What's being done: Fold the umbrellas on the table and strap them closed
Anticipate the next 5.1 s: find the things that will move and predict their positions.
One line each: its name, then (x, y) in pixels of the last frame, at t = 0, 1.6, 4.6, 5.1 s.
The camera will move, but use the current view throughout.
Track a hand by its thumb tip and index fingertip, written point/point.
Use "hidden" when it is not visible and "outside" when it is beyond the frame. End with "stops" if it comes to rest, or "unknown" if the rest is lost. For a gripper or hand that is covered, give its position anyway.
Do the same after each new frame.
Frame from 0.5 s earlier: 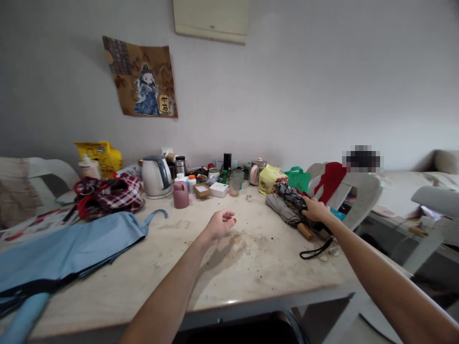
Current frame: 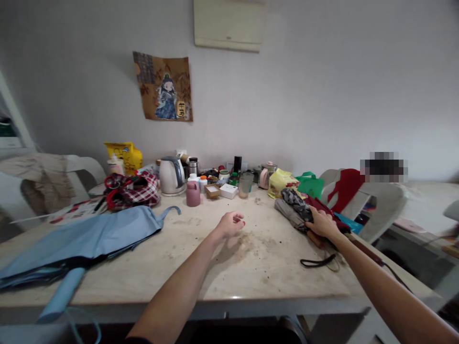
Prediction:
black and grey patterned umbrella: (303, 208) (312, 214) stops
light blue umbrella with black lining: (90, 242) (213, 229) (235, 253) (241, 295)
left hand: (245, 223)/(246, 219) (215, 165)/(207, 153) (128, 183)/(121, 176) unknown
right hand: (310, 222)/(313, 208) (278, 191)/(272, 186) unknown

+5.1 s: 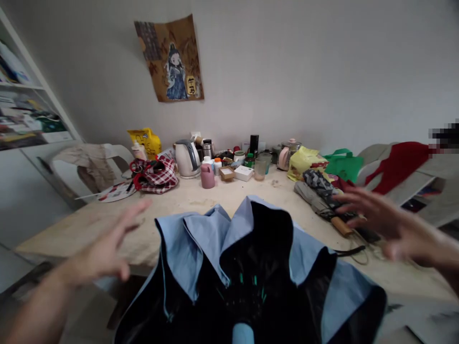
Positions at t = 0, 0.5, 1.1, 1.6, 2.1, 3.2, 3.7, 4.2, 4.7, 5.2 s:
light blue umbrella with black lining: (247, 277) (246, 275) (247, 264) (255, 213) (256, 228) (254, 229) (248, 232) (247, 236) (250, 245) (251, 243)
right hand: (372, 251)/(340, 197) (251, 303)/(236, 273) (241, 225)/(240, 217) (256, 168)/(265, 174) (246, 187)/(251, 189) (274, 205)/(271, 195) (268, 250)/(261, 220) (261, 252)/(258, 259) (284, 211)/(261, 213) (286, 223)/(260, 219)

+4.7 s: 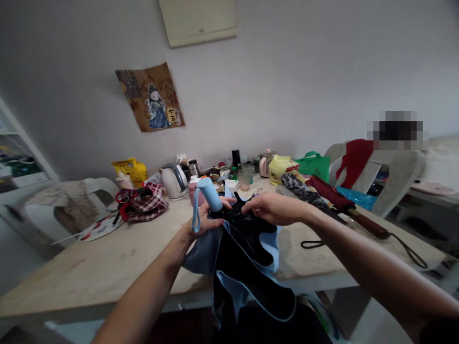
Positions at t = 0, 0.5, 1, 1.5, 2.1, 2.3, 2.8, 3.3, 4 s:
light blue umbrella with black lining: (235, 248) (237, 247) (244, 247) (245, 248) (246, 248) (248, 247) (248, 244) (247, 242) (247, 240)
left hand: (228, 223)/(230, 210) (231, 220)/(231, 210) (240, 218)/(239, 208) (244, 215)/(242, 208) (246, 211)/(242, 206) (247, 211)/(243, 207) (252, 212)/(246, 202) (245, 200)/(240, 197) (254, 199)/(250, 201)
right hand: (259, 212)/(241, 218) (265, 223)/(244, 224) (261, 203)/(259, 209) (267, 237)/(257, 238) (259, 245)/(246, 226) (262, 233)/(256, 233) (272, 213)/(267, 208) unknown

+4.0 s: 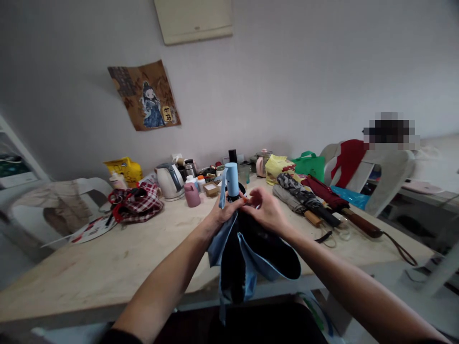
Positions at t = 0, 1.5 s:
left hand: (249, 199)/(246, 201) (255, 213)/(252, 202)
right hand: (243, 209)/(249, 200) (249, 204)/(248, 210)

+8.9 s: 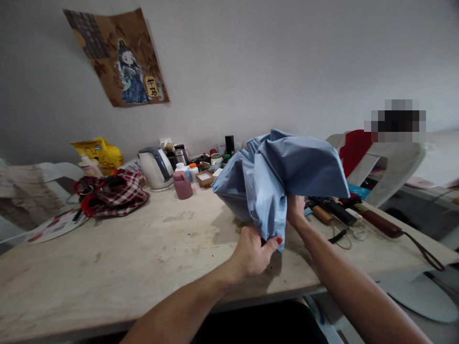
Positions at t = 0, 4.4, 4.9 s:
light blue umbrella with black lining: (271, 182) (262, 188) (257, 192)
left hand: (280, 235)/(271, 246) (247, 219)/(238, 175) (286, 252)/(262, 221)

